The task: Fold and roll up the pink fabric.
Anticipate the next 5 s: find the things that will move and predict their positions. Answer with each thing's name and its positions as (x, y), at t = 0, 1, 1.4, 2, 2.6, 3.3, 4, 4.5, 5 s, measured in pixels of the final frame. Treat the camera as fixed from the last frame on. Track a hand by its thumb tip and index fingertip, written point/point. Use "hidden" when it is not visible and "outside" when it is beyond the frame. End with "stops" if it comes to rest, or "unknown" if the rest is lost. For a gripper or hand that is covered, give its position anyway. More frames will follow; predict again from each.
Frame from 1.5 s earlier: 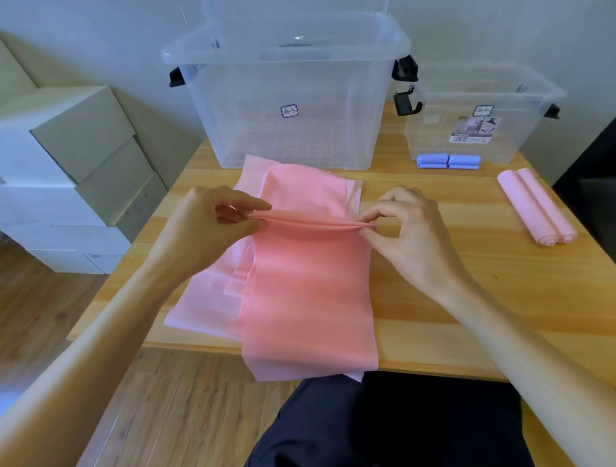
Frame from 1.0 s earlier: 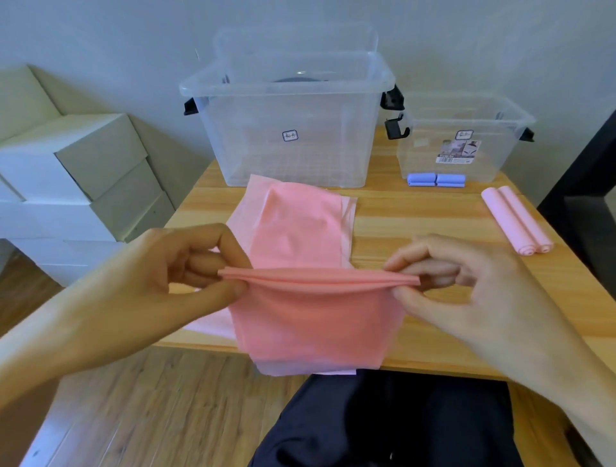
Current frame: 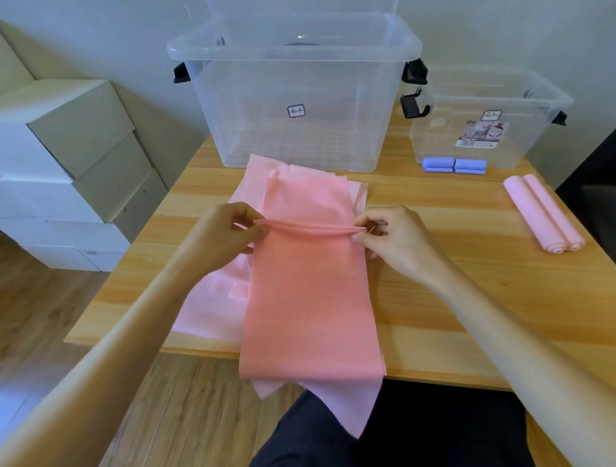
long pink fabric strip: (310, 284) (313, 291) (314, 294) (518, 305) (439, 303) (429, 256) (449, 236) (451, 237) (454, 233)
left hand: (264, 228)/(264, 230) (269, 236)/(274, 228) (260, 228)/(271, 203) (451, 222)/(434, 220) (395, 200)/(394, 187) (401, 182)/(397, 171) (425, 222)/(434, 203) (422, 304)/(429, 295) (427, 284)/(426, 289)
right hand: (354, 236)/(350, 238) (351, 234)/(335, 221) (361, 231)/(361, 231) outside/(614, 237) (481, 206)/(475, 209) (459, 194)/(457, 184) (477, 231)/(476, 226) (486, 318)/(483, 310) (479, 311)/(480, 299)

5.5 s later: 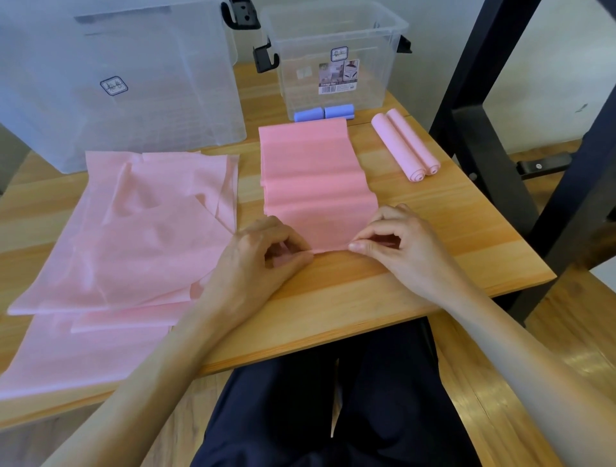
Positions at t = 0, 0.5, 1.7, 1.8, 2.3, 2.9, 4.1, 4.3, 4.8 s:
left hand: (311, 258)/(307, 253) (310, 259)/(293, 267) (304, 267)/(310, 261) (301, 265)/(306, 262) (297, 259)/(293, 267) (289, 264)/(304, 264) (295, 263)/(295, 263) (291, 257)/(293, 261) (289, 266)/(290, 261)
right hand: (348, 244)/(348, 247) (351, 250)/(359, 257) (362, 260)/(370, 255) (365, 256)/(372, 253) (361, 252)/(372, 256) (370, 259)/(365, 257) (362, 260)/(361, 254) (362, 256)/(359, 259) (363, 261)/(361, 259)

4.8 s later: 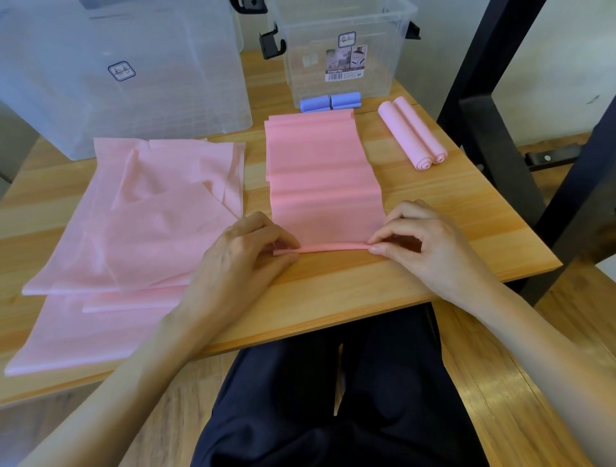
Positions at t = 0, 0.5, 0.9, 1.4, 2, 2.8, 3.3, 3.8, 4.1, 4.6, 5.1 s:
left hand: (295, 251)/(297, 246) (290, 248)/(295, 249) (293, 244)/(295, 250) (293, 248)/(295, 250) (292, 243)/(294, 247) (290, 231)/(292, 232) (290, 233)/(295, 235) (286, 237)/(292, 235) (287, 242)/(292, 243) (283, 238)/(291, 236) (278, 228)/(290, 229)
right hand: (368, 247)/(367, 245) (370, 239)/(376, 242) (369, 238)/(374, 242) (373, 237)/(371, 240) (375, 241)/(376, 241) (373, 230)/(375, 229) (373, 228)/(370, 228) (374, 233)/(371, 226) (378, 235)/(376, 230) (378, 229)/(374, 227) (372, 226)/(371, 223)

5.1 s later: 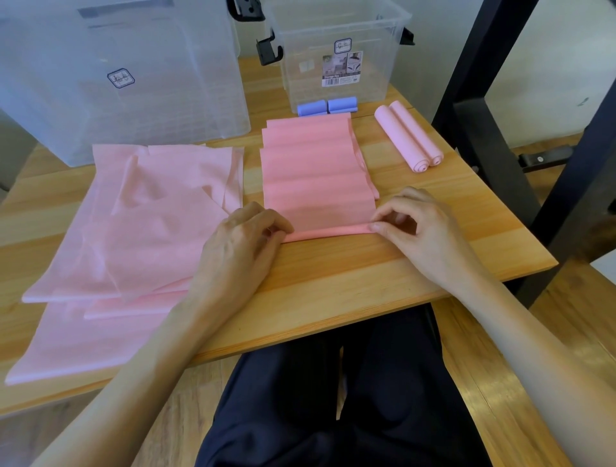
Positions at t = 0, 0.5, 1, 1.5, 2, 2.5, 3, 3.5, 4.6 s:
left hand: (278, 231)/(290, 232) (282, 241)/(286, 234) (284, 230)/(285, 224) (283, 225)/(285, 226) (289, 229)/(286, 231) (282, 232)/(284, 224) (304, 222)/(310, 218) (307, 208)/(313, 203) (312, 209)/(314, 203)
right hand: (371, 228)/(370, 225) (371, 235)/(370, 234) (366, 228)/(367, 223) (371, 219)/(368, 220) (368, 218)/(373, 220) (364, 217)/(365, 217) (364, 216)/(361, 215) (362, 224)/(362, 216) (334, 230)/(335, 189)

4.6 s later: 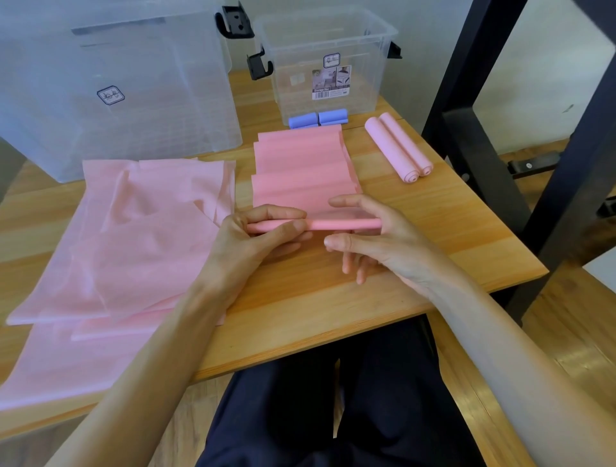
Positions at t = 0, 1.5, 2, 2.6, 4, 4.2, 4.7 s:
right hand: (326, 244)/(326, 202) (338, 225)/(332, 216) (339, 218)/(332, 215) (334, 219)/(330, 209) (338, 218)/(331, 217) (335, 225)/(329, 214) (336, 224)/(331, 216)

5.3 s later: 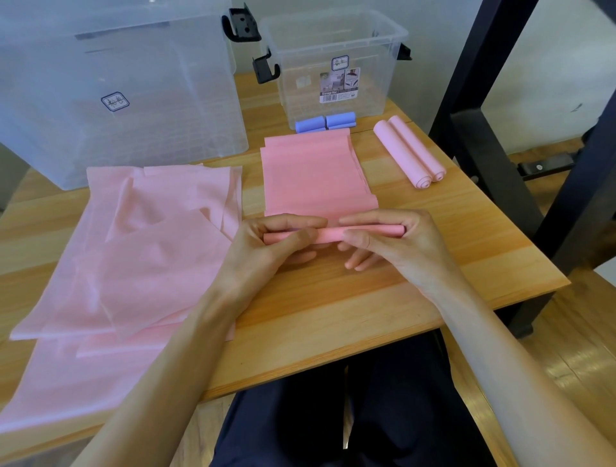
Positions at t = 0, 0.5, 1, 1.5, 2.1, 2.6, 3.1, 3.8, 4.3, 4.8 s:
right hand: (347, 232)/(340, 222) (347, 235)/(340, 223) (349, 232)/(343, 226) (343, 247)/(337, 224) (350, 231)/(344, 224) (349, 233)/(343, 228) (345, 239)/(340, 225) (346, 236)/(342, 228) stops

